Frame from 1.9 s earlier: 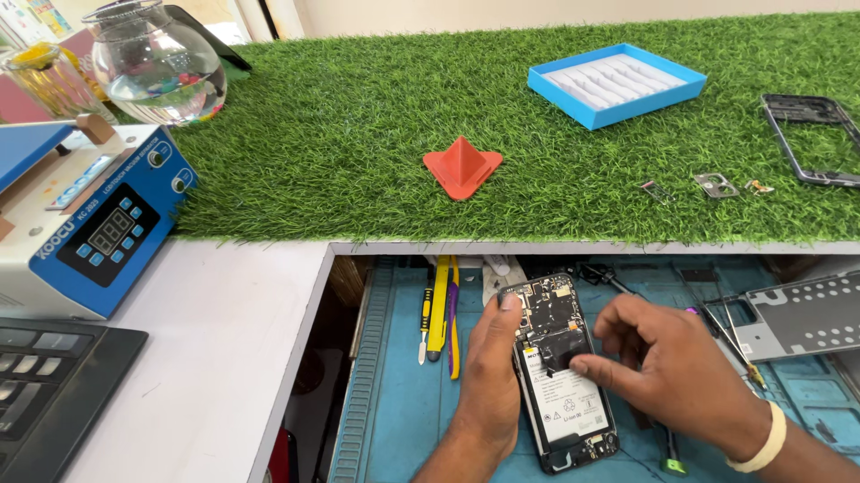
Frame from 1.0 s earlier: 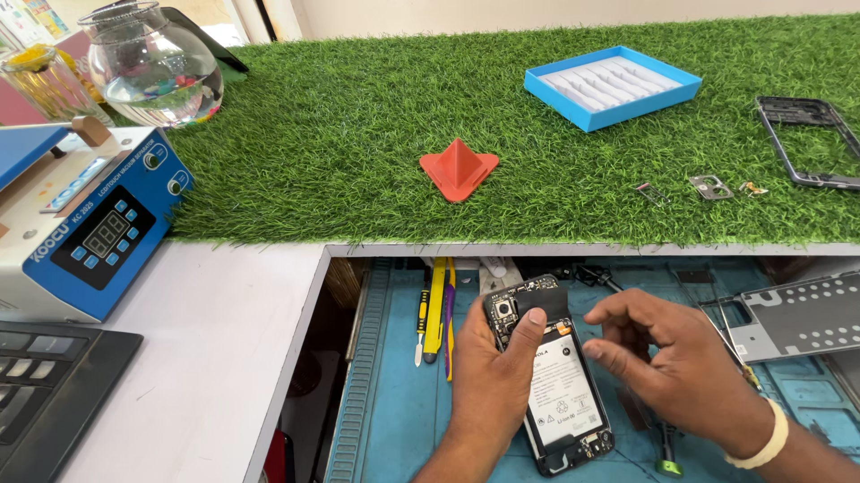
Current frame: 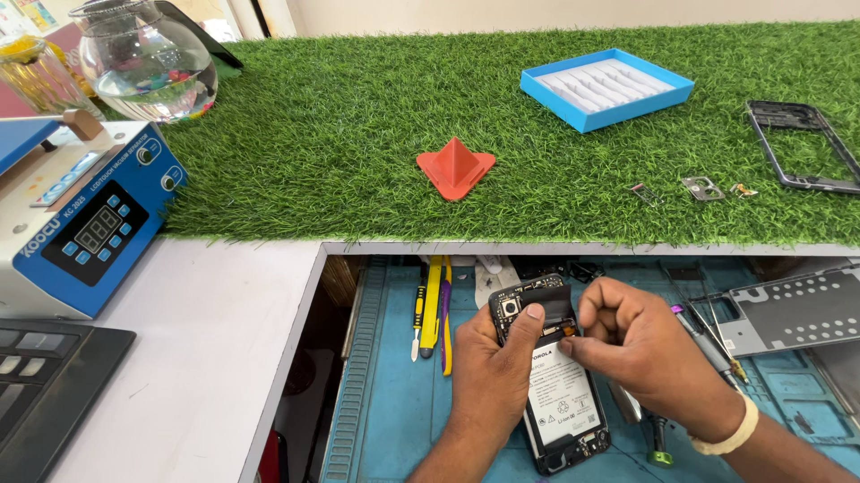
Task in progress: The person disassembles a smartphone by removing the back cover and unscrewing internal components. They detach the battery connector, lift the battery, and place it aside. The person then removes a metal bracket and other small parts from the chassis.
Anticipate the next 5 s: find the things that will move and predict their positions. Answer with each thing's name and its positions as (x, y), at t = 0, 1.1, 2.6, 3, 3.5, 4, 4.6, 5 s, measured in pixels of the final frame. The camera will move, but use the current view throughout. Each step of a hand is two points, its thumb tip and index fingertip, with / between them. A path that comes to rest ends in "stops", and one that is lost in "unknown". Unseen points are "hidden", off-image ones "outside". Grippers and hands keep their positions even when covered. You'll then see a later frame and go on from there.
opened smartphone with exposed battery: (550, 374) (541, 360) (537, 328) (540, 329) (537, 327) (536, 329) (539, 338) (538, 340)
thin metal pry blade: hidden (623, 391) (593, 321) (585, 319) (579, 321) (583, 321) (591, 339) (589, 342)
small black phone speaker module: (555, 460) (553, 443) (544, 407) (547, 407) (545, 406) (545, 408) (541, 420) (541, 423)
left hand: (537, 309)/(549, 315) (522, 299)/(532, 302) (523, 275)/(530, 270) (526, 274)/(535, 269) (520, 273)/(531, 265) (517, 277)/(530, 273) (521, 286)/(533, 286) (523, 289)/(532, 289)
right hand: (563, 345)/(580, 333) (628, 414)/(666, 417) (593, 334)/(601, 336) (587, 335)/(593, 331) (583, 336)/(588, 330) (591, 331)/(578, 338) (590, 334)/(586, 352) (587, 336)/(589, 353)

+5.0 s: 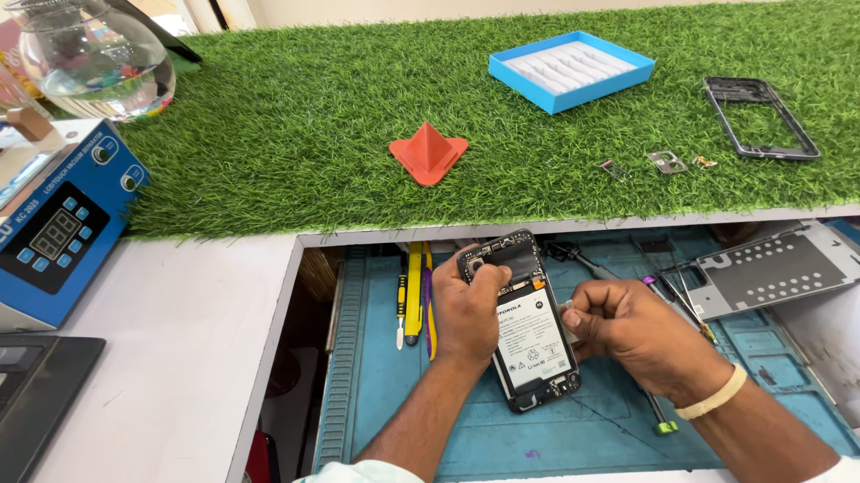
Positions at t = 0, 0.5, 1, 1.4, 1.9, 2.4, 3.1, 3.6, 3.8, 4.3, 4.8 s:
opened smartphone with exposed battery: (520, 321) (525, 323) (539, 321) (584, 325) (532, 316) (539, 320) (533, 321) (538, 319) stops
thin metal pry blade: (568, 319) (567, 317) (593, 219) (606, 198) (585, 291) (560, 288) (547, 279) (554, 279) (551, 279) (549, 276) (554, 271)
small black phone speaker module: (527, 400) (534, 401) (530, 397) (510, 330) (486, 248) (493, 249) (499, 250) (502, 247) (501, 248) hidden hidden
left hand: (503, 271)/(511, 271) (502, 266)/(513, 265) (532, 277)/(538, 274) (559, 357)/(568, 315) (516, 256)/(503, 253) (515, 246)/(503, 254) (507, 265)/(502, 251) (500, 257)/(502, 247) (504, 251)/(501, 247) (511, 237)/(505, 241) (517, 241)/(506, 241)
right hand: (567, 314)/(570, 330) (559, 315)/(584, 326) (594, 212)/(593, 207) (611, 184)/(621, 196) (591, 290)/(590, 304) (577, 299)/(570, 281) (546, 296)/(548, 283) (560, 289)/(556, 288) (550, 288)/(556, 285) (556, 289)/(555, 276) (555, 276)/(558, 280)

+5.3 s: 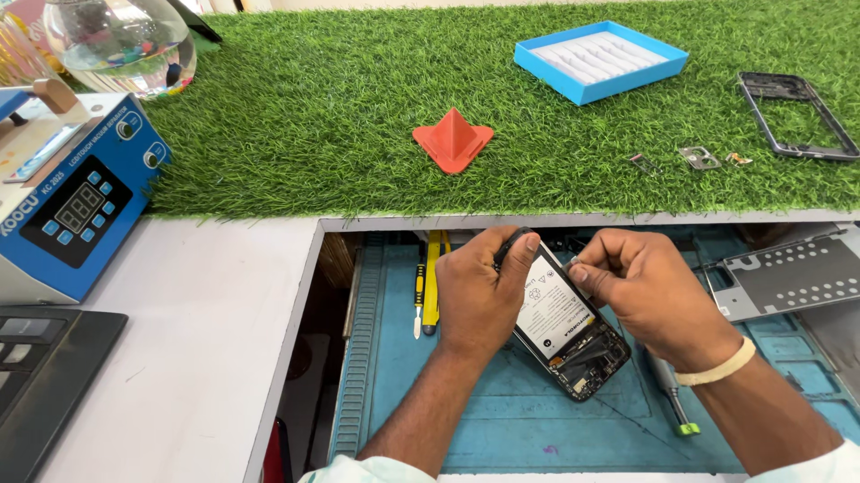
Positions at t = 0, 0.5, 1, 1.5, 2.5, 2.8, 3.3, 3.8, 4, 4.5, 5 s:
opened smartphone with exposed battery: (558, 314) (558, 316) (549, 317) (552, 316) (578, 317) (576, 320) (578, 319) (596, 319) (592, 318) (587, 321) (570, 321)
thin metal pry blade: (572, 266) (572, 265) (554, 269) (575, 279) (617, 211) (596, 237) (596, 235) (649, 239) (642, 242) (638, 261) hidden
small black phone speaker module: hidden hidden hidden hidden (550, 241) (543, 248) (532, 226) (520, 292) (535, 306) hidden hidden
left hand: (535, 237)/(523, 236) (536, 237)/(522, 232) (523, 231)/(512, 230) (525, 252)/(529, 219) (559, 266)/(550, 220) (557, 261)/(538, 236) (535, 240)/(517, 236) (538, 309)/(531, 298) (523, 260)/(536, 242) (546, 243)/(566, 263) (547, 242)/(578, 279)
right hand: (571, 271)/(572, 281) (570, 271)/(576, 282) (556, 280)/(566, 284) (576, 287)/(589, 281) (627, 201)/(623, 206) (605, 223)/(598, 231) (598, 229)/(594, 237) (650, 235)/(648, 240) (645, 237)/(640, 241) (642, 257)/(635, 257) (632, 265)/(625, 242)

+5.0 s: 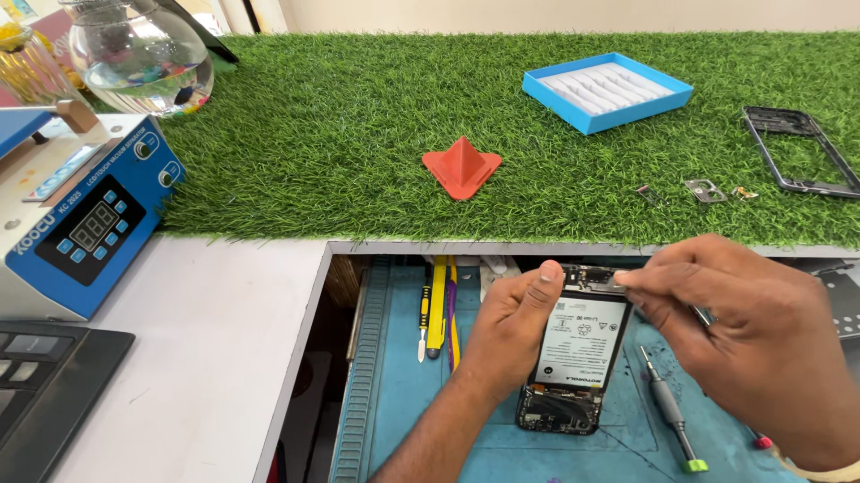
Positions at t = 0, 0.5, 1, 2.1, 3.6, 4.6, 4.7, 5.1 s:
opened smartphone with exposed battery: (575, 349) (575, 348) (577, 349) (578, 352) (553, 335) stops
thin metal pry blade: hidden hidden hidden hidden (606, 283) (584, 299) (584, 295) (582, 303)
left hand: (553, 269)/(583, 307) (557, 272)/(576, 315) (560, 276)/(585, 306) (551, 276)/(574, 310) (498, 259)/(540, 274) (509, 255)/(544, 259) (511, 255)/(543, 258) (509, 258)/(540, 265)
right hand: (638, 296)/(631, 272) (608, 315)/(607, 296) (610, 309)/(613, 271) (600, 293)/(609, 282) (617, 288)/(617, 286) (580, 313)/(595, 297) (582, 315)/(593, 301) (573, 308)/(594, 311)

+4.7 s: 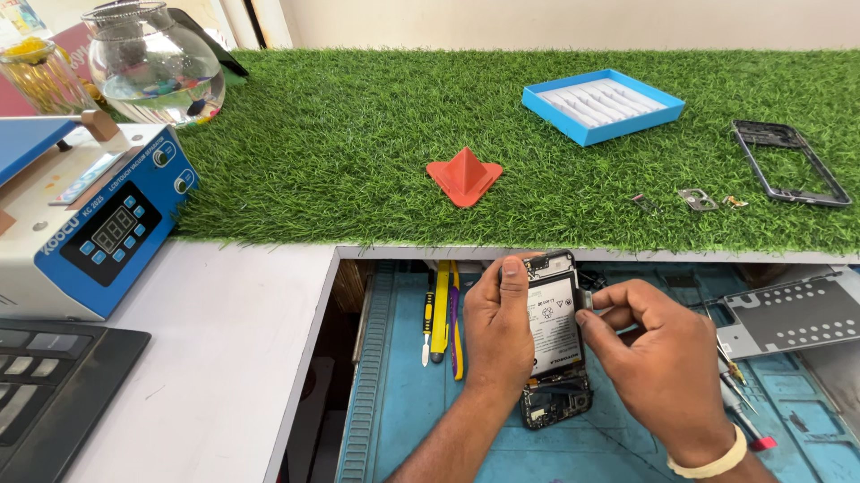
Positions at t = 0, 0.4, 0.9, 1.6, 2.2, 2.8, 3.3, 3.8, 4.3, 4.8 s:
opened smartphone with exposed battery: (552, 339) (552, 342) (551, 344) (552, 350) (556, 362) (550, 360) (554, 357) stops
thin metal pry blade: (583, 301) (581, 309) (580, 302) (583, 307) (594, 328) (581, 315) (638, 300) (607, 322) (594, 320) (588, 310)
left hand: (512, 261)/(543, 265) (510, 264)/(540, 271) (508, 265)/(537, 274) (514, 268)/(538, 278) (520, 278)/(551, 289) (513, 268)/(531, 282) (513, 269)/(536, 282) (513, 269)/(537, 287) stops
right hand: (581, 320)/(592, 307) (572, 313)/(593, 316) (575, 316)/(572, 307) (584, 315)/(579, 320) (602, 329)/(599, 336) (577, 323)/(593, 338) (652, 316)/(631, 287) (612, 323)/(599, 311) (604, 325)/(594, 313) (591, 325)/(596, 310)

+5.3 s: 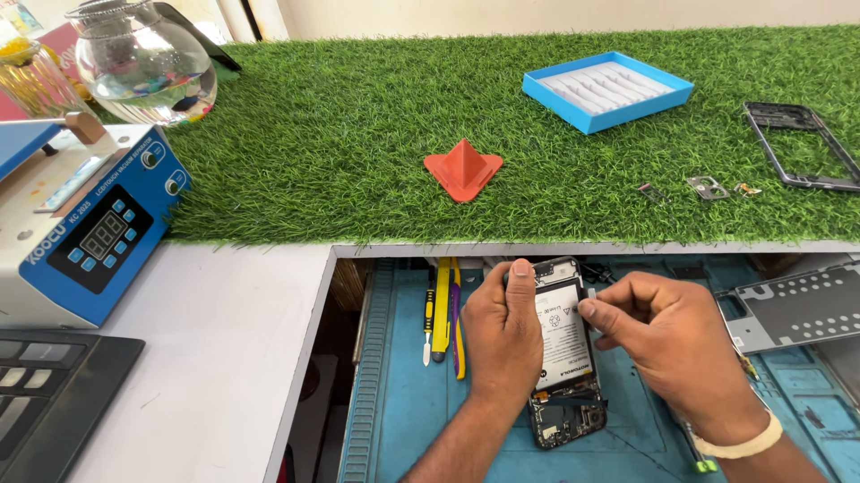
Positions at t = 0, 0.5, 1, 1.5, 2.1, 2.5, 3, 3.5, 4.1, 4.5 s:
opened smartphone with exposed battery: (562, 352) (561, 353) (562, 359) (562, 366) (562, 361) (566, 357) (615, 342) (550, 334) (551, 336) (557, 340)
thin metal pry blade: (589, 295) (596, 307) (601, 316) (601, 320) (629, 286) (654, 254) (673, 234) (637, 337) (605, 336) (612, 339)
left hand: (523, 263)/(543, 284) (524, 264)/(543, 278) (526, 269)/(552, 285) (526, 269)/(552, 289) (528, 262)/(535, 289) (559, 250)/(555, 272) (571, 388)/(555, 362) (541, 264)/(541, 263) (535, 266)/(525, 255) (539, 268)/(529, 255)
right hand: (588, 305)/(586, 301) (597, 310)/(579, 315) (603, 311)/(594, 325) (606, 316)/(606, 326) (597, 316)/(613, 331) (649, 261)/(657, 264) (679, 233)/(668, 246) (644, 328)/(633, 329) (616, 346)/(615, 329) (626, 345)/(624, 331)

